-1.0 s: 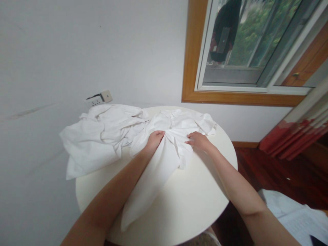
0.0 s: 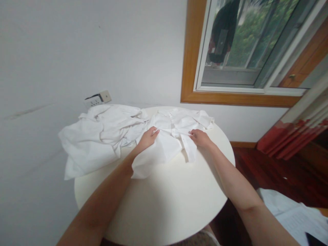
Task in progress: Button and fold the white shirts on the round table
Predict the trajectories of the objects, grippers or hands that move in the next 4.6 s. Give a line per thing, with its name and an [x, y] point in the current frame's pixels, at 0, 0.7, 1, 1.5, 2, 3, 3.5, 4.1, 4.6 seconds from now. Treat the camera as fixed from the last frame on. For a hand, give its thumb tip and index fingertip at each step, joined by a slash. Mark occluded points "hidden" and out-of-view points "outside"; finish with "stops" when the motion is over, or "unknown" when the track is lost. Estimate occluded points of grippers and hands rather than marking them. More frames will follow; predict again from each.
white button-up shirt: [170, 138] [170, 141] [173, 144] [176, 143] [175, 144] [175, 142] stops
left hand: [158, 131]/[158, 133] [157, 143]/[159, 134] [170, 137]/[171, 140] [176, 145]/[174, 144] [175, 149]/[173, 148] [175, 149]/[173, 148] [174, 146]/[172, 151] stops
right hand: [190, 136]/[191, 134] [188, 134]/[188, 133] [180, 143]/[184, 144] [185, 152]/[184, 150] [181, 137]/[183, 141] [179, 141]/[179, 145] [177, 145]/[183, 148] [177, 146]/[181, 149] [178, 146]/[178, 148]

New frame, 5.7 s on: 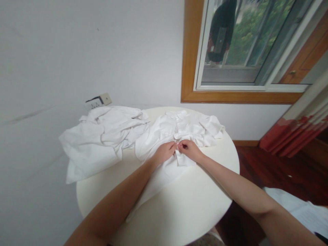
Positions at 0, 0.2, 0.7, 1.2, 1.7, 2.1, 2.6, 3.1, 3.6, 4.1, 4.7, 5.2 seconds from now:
left hand: [177, 144]/[176, 151] [178, 145]/[177, 151] [175, 144]/[175, 150] [175, 144]/[176, 150] [177, 144]/[176, 149] [178, 147]/[177, 149] [168, 135]/[168, 137] [168, 136]/[168, 137] [183, 163]/[182, 144] [169, 153]/[182, 140] [186, 155]/[186, 156] [178, 149]/[181, 147]
right hand: [179, 148]/[180, 150] [179, 148]/[179, 150] [178, 146]/[179, 150] [177, 144]/[179, 148] [178, 141]/[180, 148] [180, 143]/[179, 147] [189, 142]/[186, 137] [200, 137]/[196, 132] [203, 119]/[199, 118] [207, 126]/[199, 122] [205, 121]/[204, 125] [220, 109]/[218, 112]

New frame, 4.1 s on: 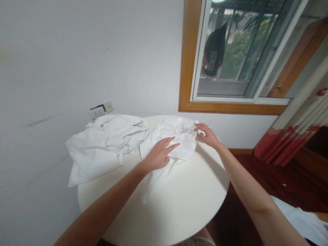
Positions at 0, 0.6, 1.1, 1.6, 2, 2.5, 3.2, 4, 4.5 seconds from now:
white button-up shirt: [173, 141] [173, 143] [179, 144] [183, 157] [179, 147] [183, 158] [180, 154] [180, 155] [182, 157]
left hand: [167, 158]/[179, 145] [182, 160]/[182, 161] [175, 153]/[178, 152] [174, 192]/[174, 169] [156, 164]/[162, 159] [151, 161]/[155, 161] [171, 148]/[168, 140] [178, 155]/[179, 156] [180, 156]/[181, 156]
right hand: [202, 134]/[195, 130] [200, 129]/[199, 133] [212, 119]/[211, 122] [219, 153]/[210, 142] [215, 146]/[210, 138] [226, 155]/[218, 149] [186, 142]/[189, 136] [182, 153]/[183, 153] [184, 150]/[184, 152]

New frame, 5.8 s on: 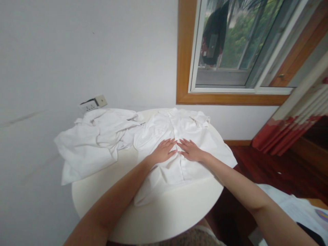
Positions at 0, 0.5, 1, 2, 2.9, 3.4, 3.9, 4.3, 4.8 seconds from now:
white button-up shirt: [179, 152] [179, 152] [179, 147] [180, 150] [179, 148] [179, 150] [178, 150] [179, 151] [177, 160]
left hand: [176, 152]/[177, 142] [175, 152]/[177, 142] [173, 188]/[172, 178] [173, 182]/[174, 182] [160, 182]/[162, 183] [162, 192]/[167, 189] [152, 192]/[157, 190] [131, 198]/[143, 181] [126, 218]/[139, 207]
right hand: [179, 153]/[177, 144] [187, 151]/[185, 144] [187, 185]/[182, 180] [184, 183]/[181, 182] [190, 185]/[183, 181] [194, 179]/[189, 179] [191, 188]/[188, 186] [198, 182]/[193, 181] [208, 170]/[203, 169]

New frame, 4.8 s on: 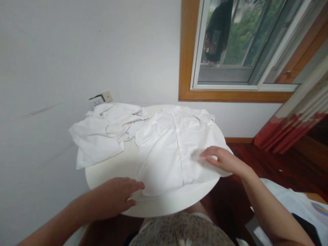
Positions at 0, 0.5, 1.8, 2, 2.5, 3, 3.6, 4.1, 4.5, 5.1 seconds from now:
white button-up shirt: [178, 149] [181, 154] [178, 169] [180, 169] [180, 166] [180, 164] [182, 165] [182, 165] [181, 166] [179, 166]
left hand: [133, 195]/[144, 187] [182, 157]/[188, 147] [175, 140]/[177, 137] [174, 136]/[176, 131] [175, 141]/[171, 134] [174, 142]/[172, 137] [177, 134]/[175, 127] [173, 132]/[176, 128] [173, 131]/[171, 125] [159, 134]/[165, 132]
right hand: [206, 158]/[202, 157] [222, 139]/[224, 140] [174, 146]/[175, 137] [174, 148]/[174, 138] [179, 137]/[177, 135] [177, 135]/[177, 129] [182, 133]/[182, 129] [181, 130]/[178, 130] [177, 132]/[178, 127] [176, 131]/[178, 126]

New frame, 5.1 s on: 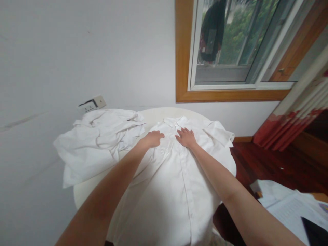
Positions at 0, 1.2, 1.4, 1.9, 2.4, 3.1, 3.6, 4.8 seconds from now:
left hand: [158, 141]/[164, 137] [155, 135]/[158, 127] [158, 142]/[160, 137] [151, 137]/[159, 134] [145, 125]/[144, 127] [148, 136]/[150, 134] [145, 147]/[145, 139] [133, 155]/[134, 154]
right hand: [176, 136]/[178, 130] [183, 122]/[180, 123] [200, 130]/[198, 131] [204, 144]/[208, 135] [220, 154]/[216, 145] [217, 156]/[213, 152] [212, 146]/[208, 140] [143, 129]/[145, 128]

